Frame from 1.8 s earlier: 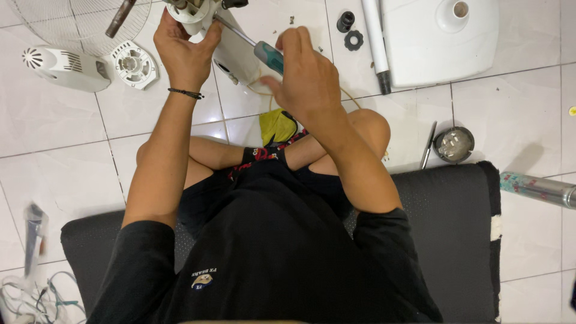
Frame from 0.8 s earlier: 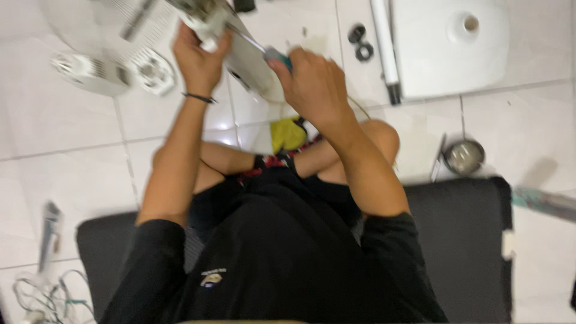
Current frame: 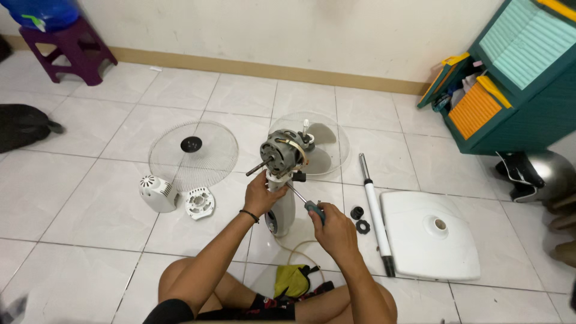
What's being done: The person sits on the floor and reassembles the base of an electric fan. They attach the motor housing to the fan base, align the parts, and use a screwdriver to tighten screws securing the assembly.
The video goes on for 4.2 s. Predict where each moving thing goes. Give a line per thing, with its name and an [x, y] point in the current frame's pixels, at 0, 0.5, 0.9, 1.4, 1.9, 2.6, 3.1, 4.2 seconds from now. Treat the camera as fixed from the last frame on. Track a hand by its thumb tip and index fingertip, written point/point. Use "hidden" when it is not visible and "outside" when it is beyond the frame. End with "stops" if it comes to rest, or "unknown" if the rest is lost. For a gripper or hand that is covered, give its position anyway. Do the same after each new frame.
fan motor with white neck housing: [280, 180] [275, 141] [273, 152] [273, 158] [282, 166] [292, 172] [290, 172] [279, 174]
teal and gray screwdriver: [309, 204] [304, 162] [303, 171] [301, 173] [316, 184] [329, 194] [329, 198] [313, 195]
left hand: [287, 187]/[276, 172] [283, 150]/[274, 137] [267, 146]/[277, 143] [259, 144]/[284, 154] [285, 175]/[293, 161] [303, 187]/[287, 159] [295, 185]/[292, 161] [285, 182]/[278, 168]
right hand: [311, 211]/[319, 203] [303, 170]/[308, 160] [305, 179]/[306, 168] [309, 186]/[301, 170] [316, 191]/[319, 177] [325, 199]/[325, 196] [327, 208]/[326, 197] [317, 202]/[318, 192]

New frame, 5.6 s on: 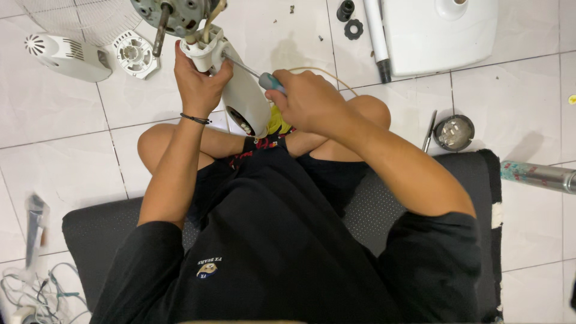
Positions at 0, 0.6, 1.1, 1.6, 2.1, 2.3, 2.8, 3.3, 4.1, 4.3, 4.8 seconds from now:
fan motor with white neck housing: [211, 54] [213, 54] [207, 52] [207, 54] [207, 51] [208, 50] [211, 50] [213, 48] [272, 72] [278, 75] [263, 60]
teal and gray screwdriver: [264, 79] [261, 80] [260, 80] [259, 78] [260, 78] [266, 71] [269, 68] [272, 68] [334, 65] [377, 52] [293, 64]
left hand: [229, 60]/[203, 36] [231, 62]/[207, 36] [229, 63]/[209, 39] [228, 62]/[208, 41] [228, 62]/[207, 42] [229, 60]/[208, 41] [230, 59]/[210, 40] [234, 59]/[212, 41] [275, 94]/[246, 61] [283, 96]/[252, 56] [246, 81]/[237, 53]
right hand: [269, 93]/[276, 86] [274, 99]/[273, 69] [284, 92]/[276, 76] [271, 93]/[278, 81] [277, 96]/[279, 81] [282, 76]/[289, 79] [280, 78]/[295, 66] [282, 85]/[293, 70] [346, 76]/[344, 58] [354, 67]/[360, 51] [258, 72]/[268, 56]

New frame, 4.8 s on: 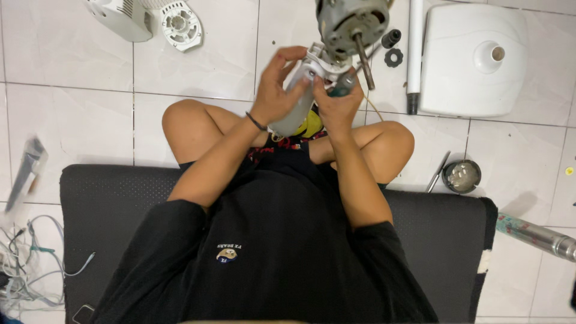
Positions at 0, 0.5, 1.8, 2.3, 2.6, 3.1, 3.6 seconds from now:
fan motor with white neck housing: [324, 65] [315, 66] [266, 37] [268, 42] [262, 39] [278, 50] [253, 54]
teal and gray screwdriver: [350, 76] [338, 79] [293, 109] [289, 116] [339, 92] [312, 86] [294, 113]
left hand: [303, 80]/[304, 53] [301, 70]/[296, 54] [277, 66]/[251, 29] [274, 63]/[248, 30] [280, 65]/[241, 27] [287, 81]/[268, 29] [268, 72]/[252, 46]
right hand: [315, 75]/[328, 63] [307, 74]/[323, 61] [269, 69]/[278, 65] [268, 69]/[276, 66] [315, 70]/[321, 71] [295, 92]/[293, 73] [287, 118]/[291, 108]

